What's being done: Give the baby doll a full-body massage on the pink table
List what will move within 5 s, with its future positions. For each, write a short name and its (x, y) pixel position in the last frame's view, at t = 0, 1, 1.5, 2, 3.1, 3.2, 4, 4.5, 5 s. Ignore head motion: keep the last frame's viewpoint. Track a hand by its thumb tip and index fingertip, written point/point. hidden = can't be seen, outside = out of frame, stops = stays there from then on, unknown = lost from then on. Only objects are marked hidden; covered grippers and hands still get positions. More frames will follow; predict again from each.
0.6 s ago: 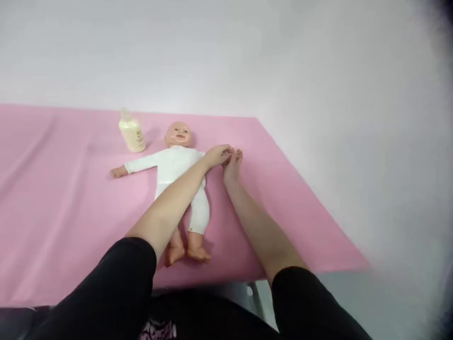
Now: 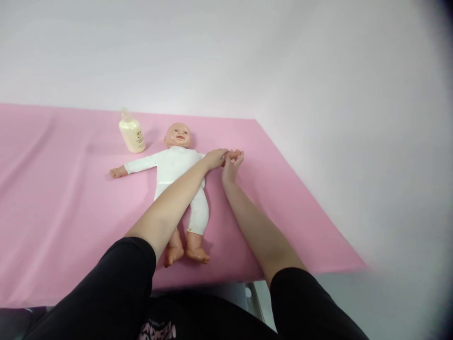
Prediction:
left hand: (226, 159)/(230, 154) (200, 141)/(205, 142) (151, 165)/(158, 167) (128, 156)/(135, 154) (167, 177)/(168, 165) (166, 176)/(164, 161) (162, 173)/(162, 160) (162, 176)/(170, 170) (164, 173)/(162, 158)
right hand: (227, 156)/(242, 150) (222, 159)/(227, 151) (214, 163)/(213, 155) (174, 179)/(168, 177) (162, 175)/(155, 171) (164, 175)/(156, 171) (162, 177)/(152, 172) (157, 176)/(151, 174) (164, 175)/(151, 170)

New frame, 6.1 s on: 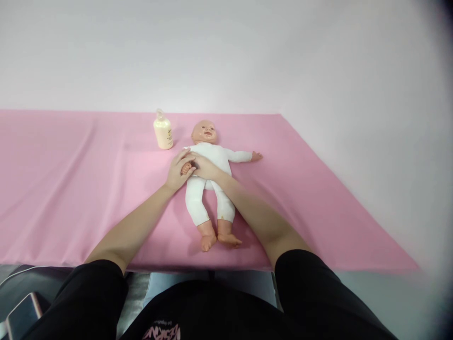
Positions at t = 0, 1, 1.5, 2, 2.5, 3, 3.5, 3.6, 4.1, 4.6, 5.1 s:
left hand: (195, 168)/(194, 159) (191, 164)/(183, 152) (190, 166)/(187, 154) (192, 166)/(186, 154) (193, 167)/(190, 159) (192, 167)/(191, 162) (192, 167)/(189, 163) (191, 167)/(189, 163) (191, 166)/(187, 156) stops
right hand: (189, 169)/(179, 160) (192, 166)/(181, 158) (187, 166)/(182, 159) (187, 165)/(181, 163) (184, 170)/(178, 164) (185, 169)/(179, 169) (187, 168)/(183, 172) (187, 168)/(181, 170) (188, 165)/(182, 165) (190, 166)/(179, 162) (189, 163)/(181, 161)

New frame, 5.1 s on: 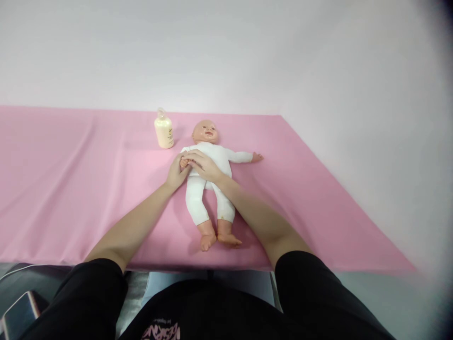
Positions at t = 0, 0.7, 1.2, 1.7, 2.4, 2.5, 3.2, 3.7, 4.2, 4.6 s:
left hand: (191, 164)/(189, 154) (190, 164)/(189, 154) (191, 164)/(188, 154) (183, 157)/(179, 152) (143, 154)/(146, 151) (143, 154)/(146, 151) (196, 186)/(212, 189) (196, 189)/(217, 205) (206, 201)/(224, 220) (202, 197)/(230, 221)
right hand: (190, 162)/(181, 160) (191, 162)/(181, 158) (189, 163)/(181, 160) (190, 161)/(182, 155) (198, 178)/(186, 178) (200, 180)/(186, 179) (210, 214)/(195, 205) (204, 255)/(203, 248) (205, 247)/(204, 247) (206, 237)/(200, 235)

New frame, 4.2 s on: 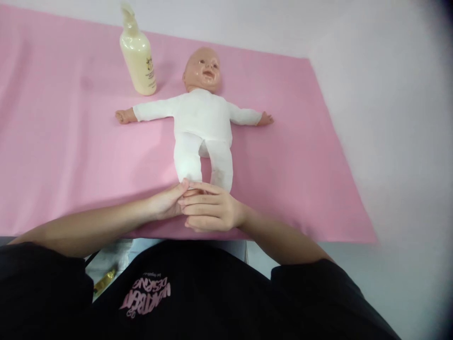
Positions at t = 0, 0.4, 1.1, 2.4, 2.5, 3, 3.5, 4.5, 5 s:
left hand: (191, 173)/(211, 194) (186, 167)/(217, 195) (188, 168)/(218, 198) (194, 172)/(208, 194) (194, 173)/(208, 195) (193, 170)/(205, 193) (192, 169)/(205, 190) (190, 171)/(206, 187) (189, 171)/(199, 182)
right hand: (185, 225)/(184, 224) (187, 215)/(180, 212) (182, 230)/(186, 218) (190, 248)/(190, 230) (188, 244)/(185, 225) (188, 239)/(182, 223) (187, 228)/(183, 227) (187, 238)/(178, 223) (184, 228)/(176, 221)

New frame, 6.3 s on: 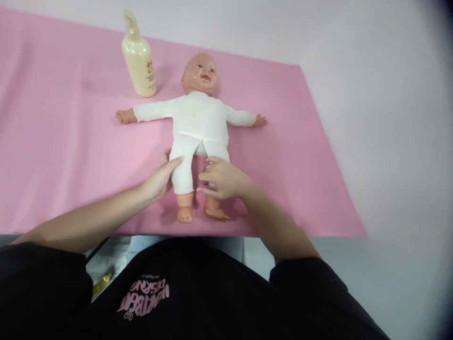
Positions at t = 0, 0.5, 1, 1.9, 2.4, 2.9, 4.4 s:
left hand: (185, 156)/(181, 148) (197, 210)/(197, 205) (194, 208)/(202, 200) (195, 202)/(193, 203) (200, 210)/(200, 209) (196, 207)/(203, 204) (199, 209)/(200, 211)
right hand: (196, 189)/(209, 188) (205, 172)/(213, 179) unknown

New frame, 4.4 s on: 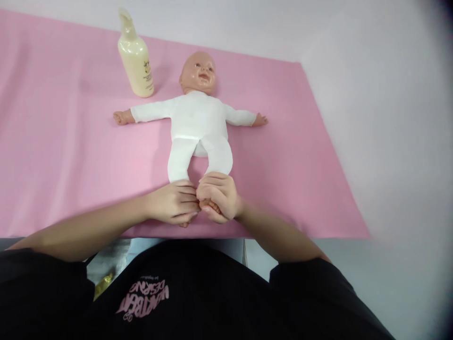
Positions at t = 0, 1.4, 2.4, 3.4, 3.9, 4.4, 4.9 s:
left hand: (198, 212)/(199, 213) (188, 205)/(200, 204) (198, 208)/(205, 180) (199, 206)/(205, 173) (196, 208)/(201, 167) (198, 209)/(204, 172) (197, 217)/(206, 176)
right hand: (203, 208)/(200, 205) (197, 189)/(192, 174) (194, 210)/(198, 195) (189, 218)/(189, 193) (192, 195)/(188, 186) (190, 197)/(187, 187) (185, 213)/(194, 197)

